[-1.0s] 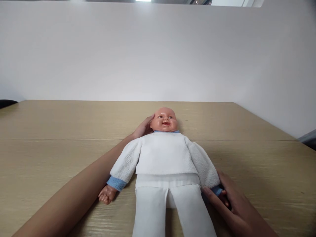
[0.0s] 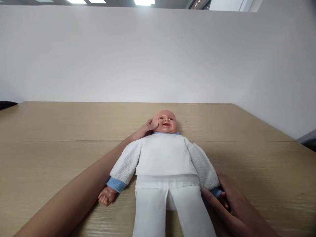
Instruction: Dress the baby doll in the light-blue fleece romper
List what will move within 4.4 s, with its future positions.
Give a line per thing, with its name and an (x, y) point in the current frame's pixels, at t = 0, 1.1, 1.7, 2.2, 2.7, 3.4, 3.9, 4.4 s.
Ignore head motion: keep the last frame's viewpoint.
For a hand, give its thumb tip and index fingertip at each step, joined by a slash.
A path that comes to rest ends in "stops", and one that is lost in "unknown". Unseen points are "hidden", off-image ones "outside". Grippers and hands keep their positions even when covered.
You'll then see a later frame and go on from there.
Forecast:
right hand: (202, 191)/(200, 176) (203, 191)/(201, 177) (203, 192)/(201, 178) (203, 191)/(202, 177) (203, 189)/(205, 183) (197, 175)/(204, 176) (213, 195)/(214, 168) outside

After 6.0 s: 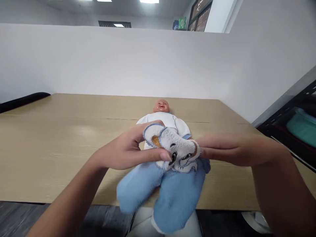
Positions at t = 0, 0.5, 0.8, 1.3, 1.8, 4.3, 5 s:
light-blue fleece elephant romper: (169, 174) (169, 137) (161, 133) (167, 134) (167, 135) (166, 127) (166, 169)
left hand: (168, 159)/(166, 150) (175, 111)/(171, 108) unknown

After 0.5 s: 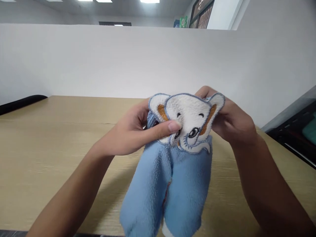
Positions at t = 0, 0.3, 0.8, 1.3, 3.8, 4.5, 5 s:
light-blue fleece elephant romper: (174, 161) (162, 147) (170, 152) (169, 154) (169, 144) (168, 195) (166, 182)
right hand: (199, 113)/(196, 124) (191, 139)/(177, 138) (183, 139)/(174, 127) (179, 155)/(169, 144) (187, 164)/(168, 150) (169, 186)/(166, 184) (166, 176)/(162, 174)

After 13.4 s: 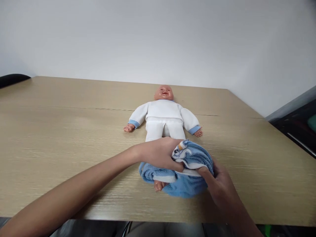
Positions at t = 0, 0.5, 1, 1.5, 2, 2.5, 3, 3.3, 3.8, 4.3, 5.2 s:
light-blue fleece elephant romper: (184, 171) (185, 174) (184, 176) (187, 185) (184, 184) (182, 172) (180, 167) (178, 164) (175, 161) (170, 152) (169, 155)
left hand: (184, 172)/(187, 159) (186, 175)/(189, 162) (188, 164)/(189, 160) (183, 173)/(179, 163) (182, 178)/(181, 162) (189, 171)/(185, 149) (183, 167)/(185, 150) (179, 170)/(183, 155) (176, 173)/(172, 150) (157, 146)/(160, 142) (152, 135)/(155, 129)
right hand: (193, 162)/(190, 155) (197, 164)/(191, 162) (192, 168)/(188, 160) (193, 181)/(190, 168) (196, 182)/(190, 169) (200, 169)/(196, 160) (196, 168)/(198, 153) (195, 167)/(192, 156) (194, 168)/(189, 155) (187, 133)/(185, 133) (181, 130)/(178, 134)

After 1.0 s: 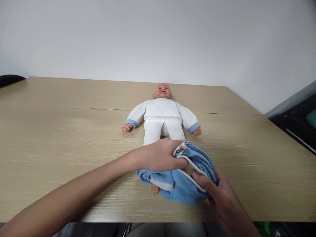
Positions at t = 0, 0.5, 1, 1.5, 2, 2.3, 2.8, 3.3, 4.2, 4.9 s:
light-blue fleece elephant romper: (184, 175) (186, 184) (183, 184) (181, 171) (179, 166) (177, 163) (174, 160) (169, 151) (168, 154) (165, 154)
left hand: (187, 163)/(188, 159) (183, 172)/(178, 162) (181, 177)/(180, 161) (189, 170)/(184, 148) (182, 166)/(184, 149) (178, 169)/(182, 154) (175, 173)/(170, 150) (155, 145)/(159, 141) (150, 135)/(154, 128) (151, 137)/(152, 128)
right hand: (192, 167)/(187, 159) (192, 180)/(189, 167) (195, 181)/(189, 167) (199, 168)/(196, 158) (195, 167)/(197, 152) (194, 166)/(191, 155) (194, 167)/(189, 154) (185, 131)/(184, 132) (179, 129)/(177, 133) (180, 132)/(176, 135)

